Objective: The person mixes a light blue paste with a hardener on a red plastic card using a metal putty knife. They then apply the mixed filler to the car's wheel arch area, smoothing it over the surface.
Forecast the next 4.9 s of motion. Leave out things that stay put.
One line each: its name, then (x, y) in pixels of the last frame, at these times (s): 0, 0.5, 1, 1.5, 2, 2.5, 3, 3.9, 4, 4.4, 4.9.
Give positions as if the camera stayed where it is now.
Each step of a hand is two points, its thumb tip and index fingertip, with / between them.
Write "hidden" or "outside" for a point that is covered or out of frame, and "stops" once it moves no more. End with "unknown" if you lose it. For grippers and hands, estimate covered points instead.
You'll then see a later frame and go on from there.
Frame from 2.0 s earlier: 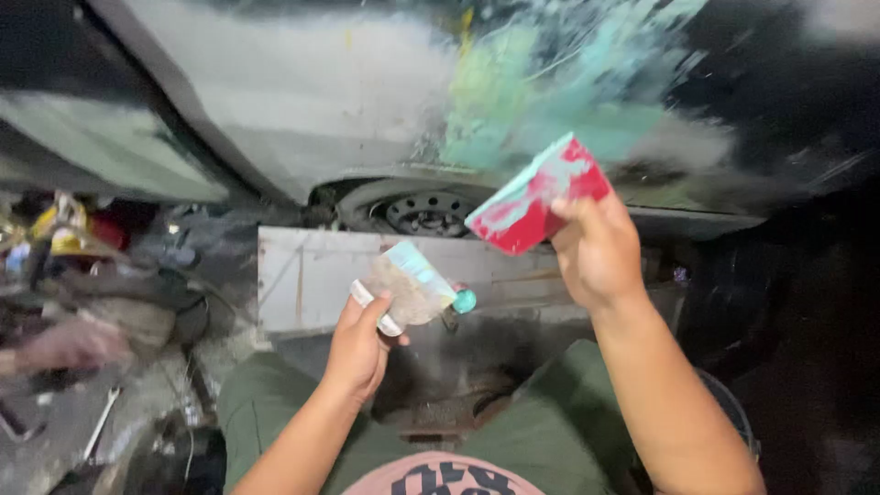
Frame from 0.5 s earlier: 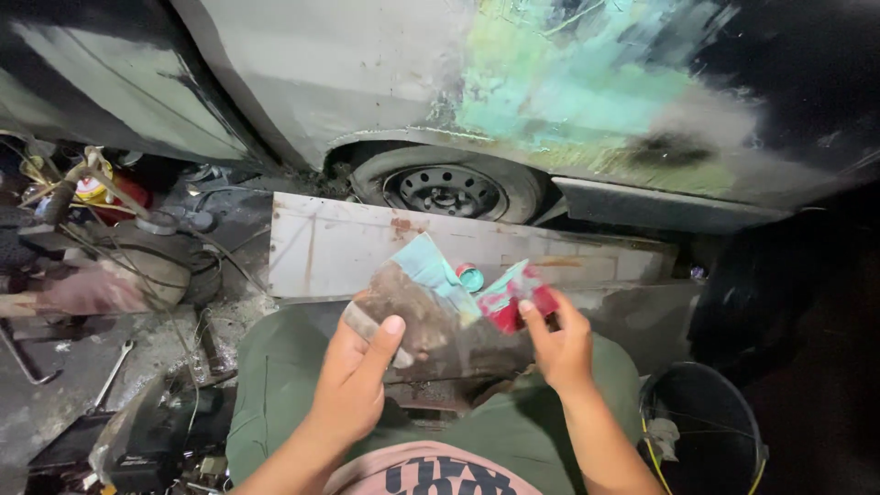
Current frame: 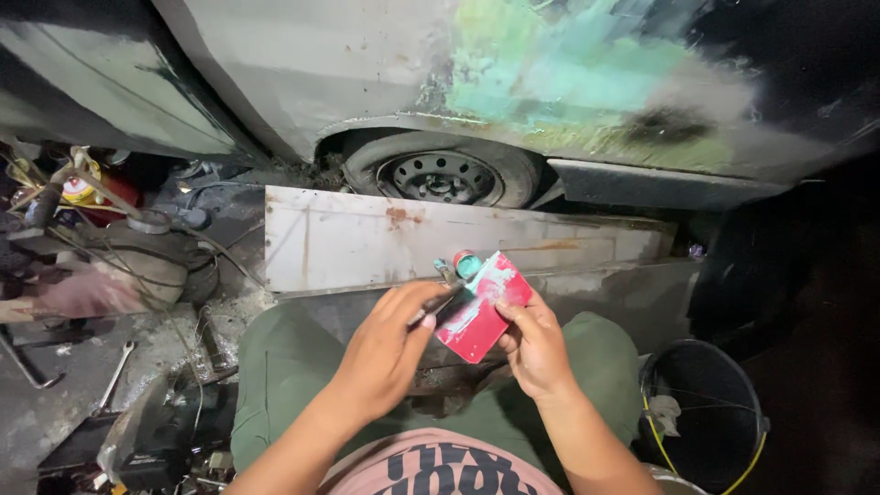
red plastic spreader card: (484, 308) (495, 298) (517, 310) (514, 334) (524, 336) (490, 330) (485, 309) (532, 313) (529, 319) (498, 351) (507, 340)
metal putty knife: (440, 302) (433, 311) (450, 333) (454, 347) (426, 302) (442, 311) (462, 321) (418, 342) (427, 344) (430, 346) (445, 360)
left hand: (429, 321)/(447, 293) (400, 343)/(434, 307) (426, 333)/(431, 325) (436, 340)/(447, 319) (403, 324)/(421, 292) (414, 333)/(445, 303) (412, 365)/(454, 316) (396, 345)/(404, 336) (405, 345)/(415, 336) (423, 346)/(434, 335) (420, 360)/(432, 349)
right hand: (501, 305)/(500, 285) (517, 297)/(512, 272) (542, 337)/(524, 309) (531, 381)/(514, 340) (530, 351)/(531, 335) (516, 325)/(504, 301) (489, 315)/(475, 293) (552, 328)/(553, 310) (542, 337)/(539, 316) (517, 378)/(500, 347) (544, 354)/(510, 336)

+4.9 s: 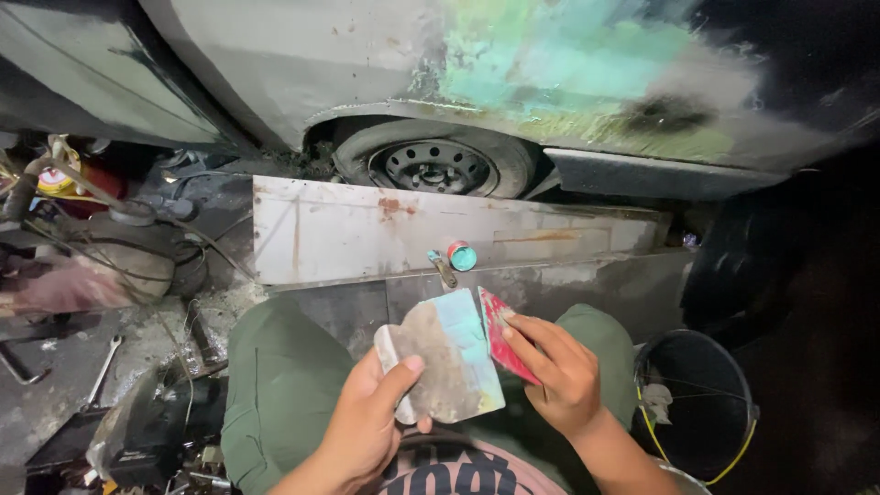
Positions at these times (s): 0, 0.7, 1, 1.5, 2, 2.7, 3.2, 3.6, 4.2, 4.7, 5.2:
red plastic spreader card: (506, 337) (500, 328) (494, 324) (510, 318) (497, 341) (515, 353) (500, 334) (491, 335) (533, 308) (499, 369) (520, 331)
metal putty knife: (443, 357) (449, 327) (456, 323) (437, 322) (443, 361) (431, 336) (433, 329) (442, 336) (417, 332) (430, 358) (401, 302)
left hand: (417, 358)/(429, 346) (422, 353)/(448, 324) (416, 369)/(452, 320) (400, 362)/(429, 319) (430, 353)/(442, 337) (399, 346)/(410, 314) (414, 353)/(431, 319) (432, 350)/(452, 325) (395, 338)/(409, 333) (407, 347)/(425, 329) (378, 330)/(393, 303)
right hand: (543, 351)/(509, 333) (519, 322)/(513, 308) (508, 316)/(501, 300) (533, 317)/(528, 284) (529, 359)/(494, 342) (535, 370)/(513, 350) (524, 334)/(516, 330) (510, 331)/(506, 333) (556, 314)/(544, 294) (526, 394)/(497, 378) (541, 335)/(536, 314)

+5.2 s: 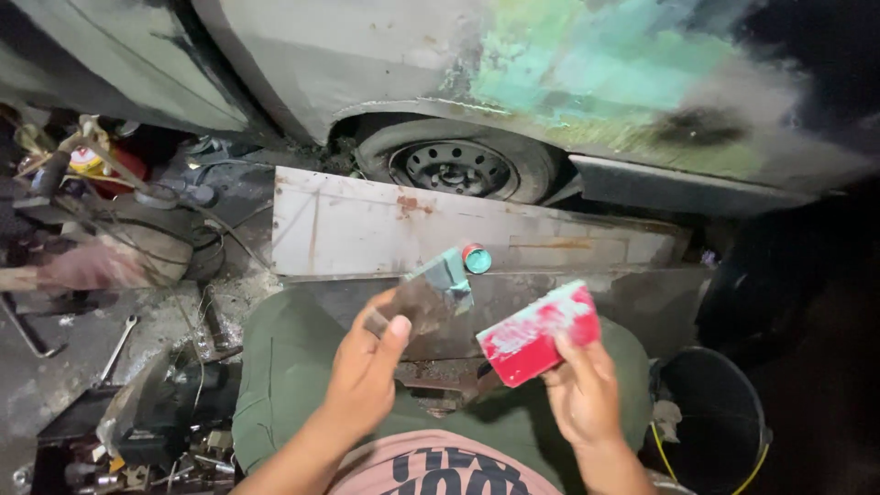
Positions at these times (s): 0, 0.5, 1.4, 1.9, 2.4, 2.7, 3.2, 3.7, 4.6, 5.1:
red plastic spreader card: (538, 334) (502, 335) (509, 326) (518, 312) (517, 372) (522, 363) (509, 362) (515, 347) (492, 352) (514, 326)
metal putty knife: (424, 296) (459, 329) (459, 348) (443, 356) (441, 356) (445, 343) (442, 344) (447, 357) (456, 342) (441, 333)
left hand: (400, 322)/(415, 296) (437, 352)/(461, 324) (441, 367)/(463, 335) (425, 373)/(448, 343) (412, 344)/(428, 328) (421, 339)/(440, 336) (427, 344)/(444, 329) (417, 354)/(435, 339) (439, 360)/(459, 331) (407, 367)/(436, 334)
right hand: (559, 340)/(555, 319) (520, 337)/(511, 323) (525, 325)/(514, 312) (537, 313)/(533, 297) (541, 399)/(514, 369) (545, 385)/(526, 355) (513, 389)/(505, 360) (526, 369)/(512, 342) (511, 345)/(501, 329) (534, 326)/(525, 305)

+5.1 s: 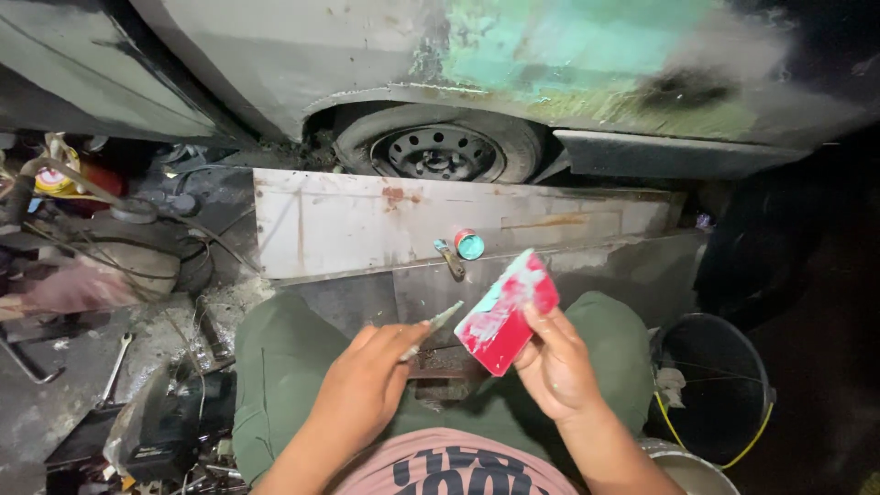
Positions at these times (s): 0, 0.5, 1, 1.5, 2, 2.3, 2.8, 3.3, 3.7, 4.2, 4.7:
red plastic spreader card: (506, 312) (501, 344) (521, 358) (520, 355) (508, 328) (498, 332) (495, 320) (502, 312) (530, 300) (504, 338) (549, 328)
metal putty knife: (432, 327) (444, 355) (449, 353) (435, 344) (422, 317) (431, 325) (451, 320) (456, 313) (416, 326) (432, 340) (439, 333)
left hand: (400, 365)/(427, 329) (423, 341)/(440, 323) (423, 354)/(438, 329) (403, 355)/(411, 329) (396, 344)/(401, 297) (413, 347)/(433, 313) (424, 341)/(449, 313) (395, 369)/(453, 314) (402, 333)/(411, 322) (413, 332)/(429, 310) (394, 356)/(430, 337)
right hand: (526, 311)/(516, 289) (531, 375)/(500, 355) (524, 396)/(520, 369) (522, 391)/(518, 365) (534, 329)/(530, 318) (522, 328)/(516, 317) (511, 318)/(504, 310) (515, 302)/(509, 297) (556, 303)/(544, 290) (523, 366)/(493, 349) (565, 338)/(566, 324)

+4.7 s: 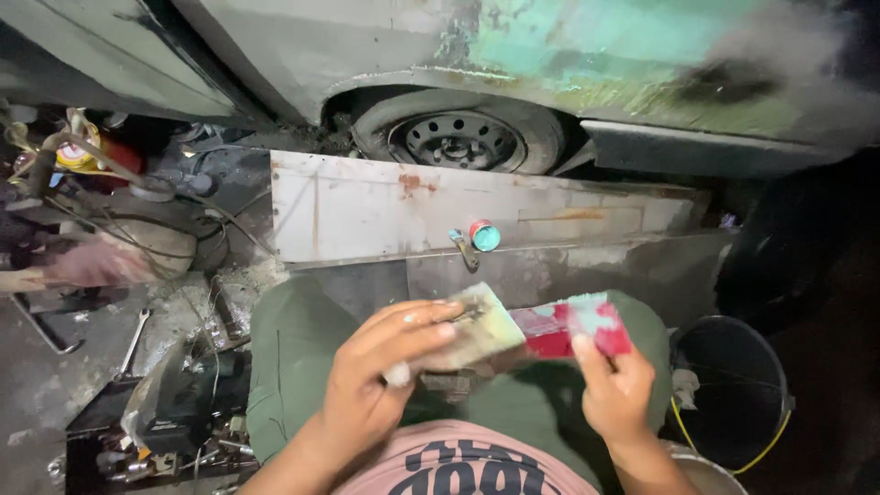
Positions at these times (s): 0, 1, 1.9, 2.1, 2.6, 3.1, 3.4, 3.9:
red plastic spreader card: (567, 327) (534, 315) (533, 370) (565, 342) (508, 333) (515, 329) (566, 308) (508, 354)
metal putty knife: (461, 331) (438, 322) (430, 325) (420, 300) (462, 324) (464, 348) (463, 355) (432, 348)
left hand: (414, 352)/(451, 334) (418, 331)/(434, 327) (398, 315)/(407, 289) (386, 324)/(393, 290) (439, 360)/(453, 328) (447, 386)/(464, 341) (437, 375)/(446, 344) (411, 346)/(429, 328)
right hand: (583, 339)/(584, 325) (559, 317)/(547, 303) (554, 411)/(529, 376) (583, 354)/(576, 364) (529, 332)/(518, 325) (532, 326)/(523, 320) (585, 317)/(576, 294) (526, 382)/(491, 371)

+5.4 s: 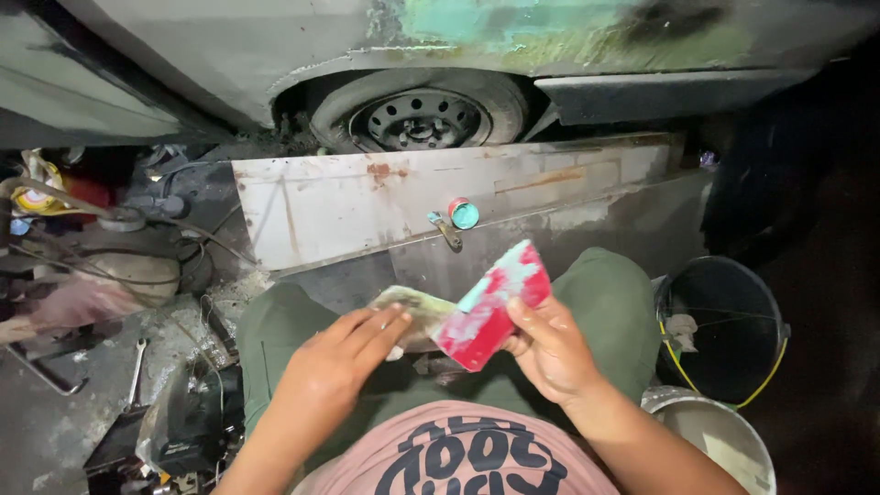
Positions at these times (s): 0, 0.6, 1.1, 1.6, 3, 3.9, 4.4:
red plastic spreader card: (492, 305) (479, 334) (516, 330) (497, 320) (517, 310) (502, 320) (484, 314)
metal putty knife: (414, 316) (422, 346) (432, 325) (420, 316) (412, 328) (421, 312) (430, 325)
left hand: (353, 365)/(405, 318) (403, 338)/(422, 316) (397, 328)/(409, 310) (394, 347)/(407, 316) (381, 331)/(396, 317) (398, 351)/(401, 319) (411, 365)/(425, 329)
right hand: (511, 305)/(499, 297) (504, 355)/(471, 344) (538, 367)/(508, 338) (519, 323)/(510, 313) (525, 327)/(516, 309) (523, 321)/(516, 309) (500, 308)/(488, 302)

